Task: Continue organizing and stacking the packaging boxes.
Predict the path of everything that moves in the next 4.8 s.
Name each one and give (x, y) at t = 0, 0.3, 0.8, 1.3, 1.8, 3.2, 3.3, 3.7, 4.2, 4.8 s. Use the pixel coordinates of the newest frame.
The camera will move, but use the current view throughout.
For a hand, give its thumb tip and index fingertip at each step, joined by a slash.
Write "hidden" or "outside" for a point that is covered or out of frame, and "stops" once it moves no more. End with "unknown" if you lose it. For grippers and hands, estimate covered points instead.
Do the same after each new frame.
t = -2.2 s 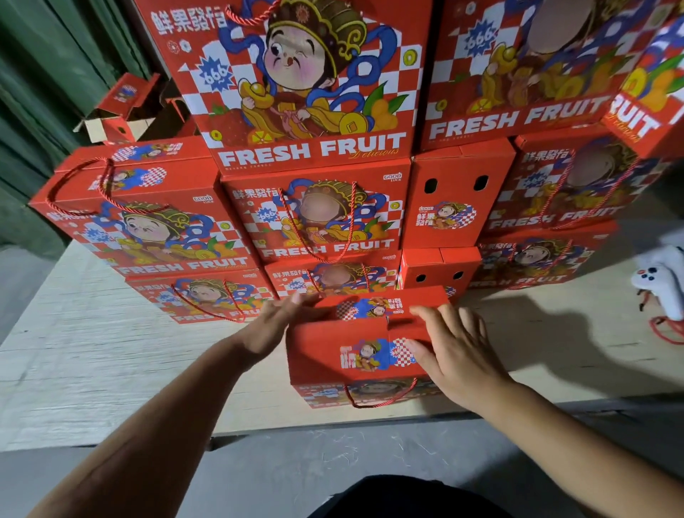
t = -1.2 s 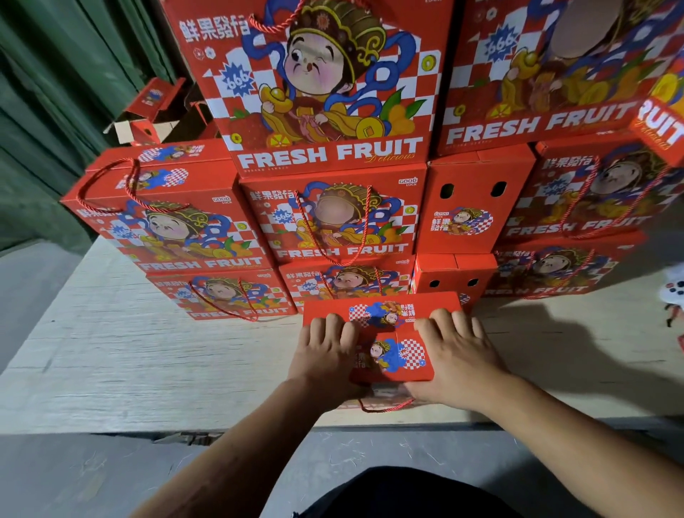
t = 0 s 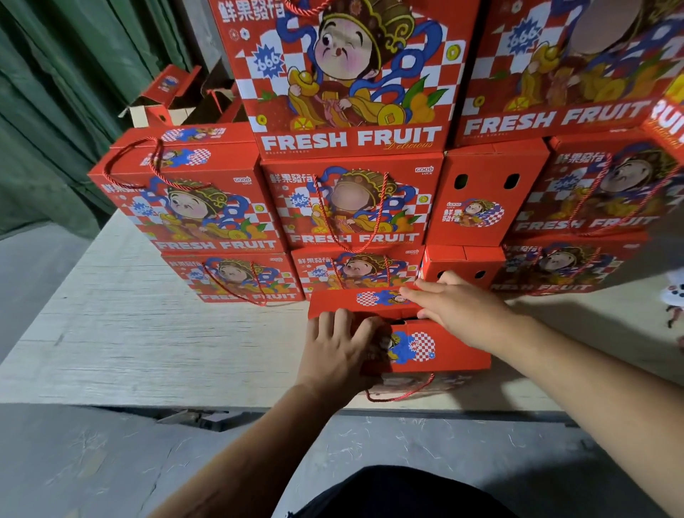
left hand: (379, 382)/(367, 323) (384, 380)/(360, 322) (386, 335)/(370, 304) (368, 314)/(360, 281) (372, 316)/(362, 281) (371, 283)/(338, 303) (376, 292)/(359, 298) (378, 320)/(369, 285) (379, 313)/(376, 283) (386, 313)/(366, 277)
right hand: (419, 313)/(401, 284) (420, 317)/(415, 285) (427, 327)/(424, 295) (420, 317)/(413, 287) (438, 308)/(416, 277) (414, 372)/(437, 316) (411, 369)/(437, 326) (406, 374)/(436, 324) (401, 363)/(424, 316) (393, 372)/(419, 289)

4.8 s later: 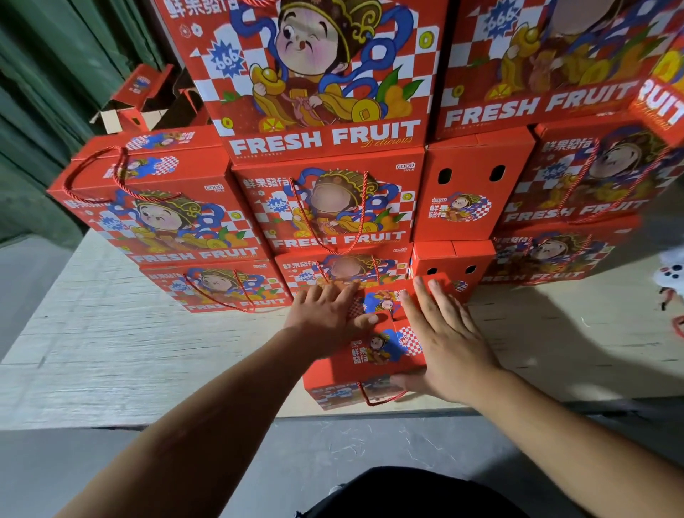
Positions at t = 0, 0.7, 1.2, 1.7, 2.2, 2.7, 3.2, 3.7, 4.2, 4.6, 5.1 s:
red fruit gift box with rope handles: (376, 346) (384, 337) (385, 335) (391, 334) (390, 332) (391, 333) (384, 341) (402, 322) (408, 328) (443, 344) (436, 307)
left hand: (374, 318)/(353, 280) (403, 388)/(366, 340) (396, 373)/(366, 313) (320, 326)/(313, 305) (307, 325)/(320, 317) (297, 324)/(324, 324) (301, 322)/(323, 327) (343, 309)/(331, 297) (385, 328)/(402, 341) (438, 209)/(430, 248) (333, 285)/(329, 274)
right hand: (384, 379)/(408, 290) (407, 399)/(419, 318) (398, 373)/(407, 288) (321, 347)/(326, 301) (306, 318)/(313, 274) (307, 351)/(327, 299) (406, 337)/(417, 284) (435, 275)/(445, 264) (409, 281)/(413, 278) (410, 244)/(420, 271) (386, 166)/(401, 209)

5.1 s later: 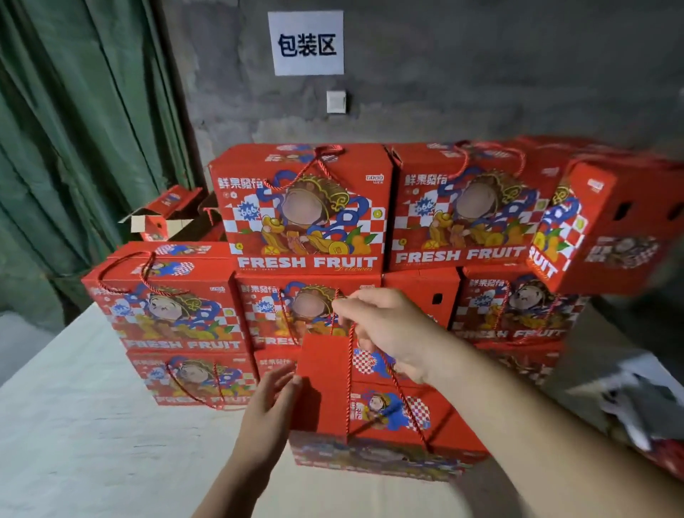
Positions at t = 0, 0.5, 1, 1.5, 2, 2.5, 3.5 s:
red fruit gift box with rope handles: (385, 406) (376, 407) (345, 440) (279, 447) (49, 438) (82, 377) (91, 378)
red fruit gift box with rope handles: hidden hidden hidden hidden (153, 247) (153, 247) (183, 247)
left hand: (300, 379)/(298, 368) (301, 393)/(293, 361) (290, 436)/(287, 419) (200, 453)/(202, 440) outside outside/(8, 366) (114, 310)/(125, 298)
right hand: (339, 290)/(348, 319) (321, 270)/(326, 303) (368, 364)/(368, 354) (319, 425)/(323, 411) (77, 417)/(97, 393) (39, 408)/(66, 361) (178, 280)/(198, 259)

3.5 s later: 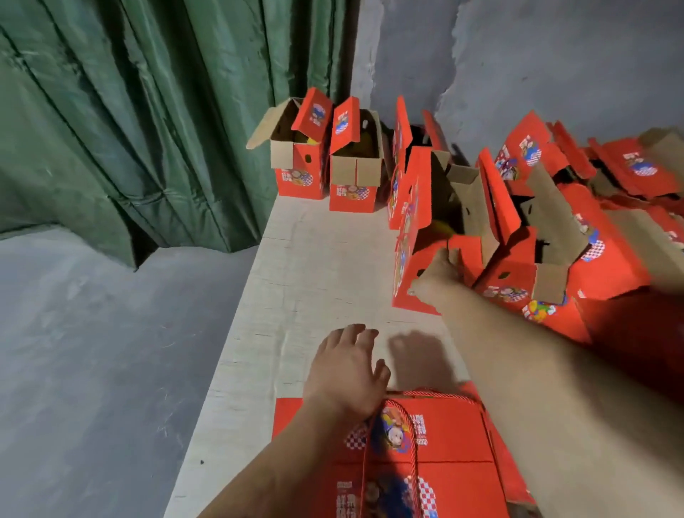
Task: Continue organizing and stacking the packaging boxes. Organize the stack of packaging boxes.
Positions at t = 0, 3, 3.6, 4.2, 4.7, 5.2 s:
red fruit gift box with rope handles: (444, 235) outside outside outside outside outside
left hand: (381, 358)/(374, 325) outside outside outside outside outside
right hand: (423, 287)/(445, 250) outside outside outside outside outside

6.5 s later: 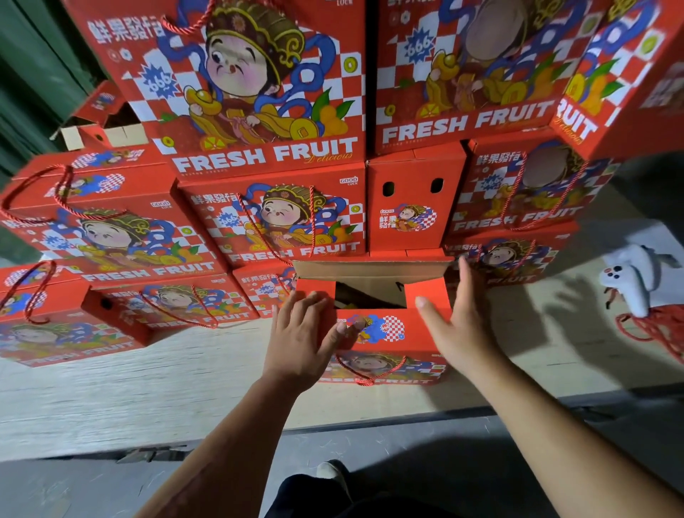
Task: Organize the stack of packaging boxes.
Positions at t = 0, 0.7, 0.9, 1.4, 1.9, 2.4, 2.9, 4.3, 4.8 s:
red fruit gift box with rope handles: (374, 326) (374, 328) (374, 330) (370, 328) (379, 330) (373, 330) (373, 326) (386, 344) (389, 351)
left hand: (341, 320)/(325, 297) (345, 298)/(340, 268) (345, 301)/(338, 271) (366, 324)/(348, 287) (340, 317)/(322, 284) (337, 317)/(319, 283) (326, 310)/(314, 282) (302, 345)/(304, 365) (353, 309)/(354, 318)
right hand: (419, 298)/(459, 256) (407, 302)/(413, 268) (407, 308)/(406, 274) (374, 311)/(395, 276) (395, 299)/(416, 271) (384, 323)/(399, 277) (346, 318)/(356, 276) (451, 282)/(433, 306) (408, 351)/(408, 370)

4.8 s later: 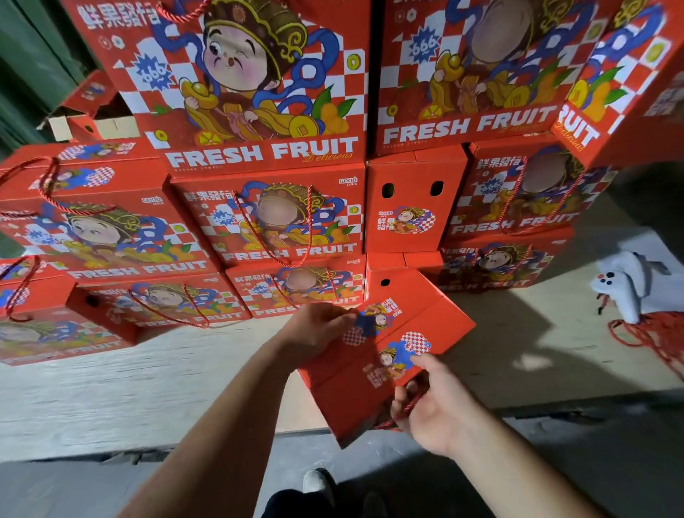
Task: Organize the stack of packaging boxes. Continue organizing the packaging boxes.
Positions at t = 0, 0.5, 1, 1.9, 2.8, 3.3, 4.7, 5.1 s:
red fruit gift box with rope handles: (385, 355) (386, 353) (377, 367) (351, 341) (360, 366) (263, 354) outside outside
left hand: (349, 311)/(350, 321) (356, 332)/(346, 316) (363, 340)/(357, 326) (251, 348)/(265, 335) (281, 363)/(283, 345) (163, 380)/(171, 347) outside outside
right hand: (404, 356)/(405, 375) (379, 331)/(369, 333) (408, 275)/(383, 278) (389, 191)/(379, 218) (452, 305)/(458, 320) (328, 305)/(337, 281) outside outside

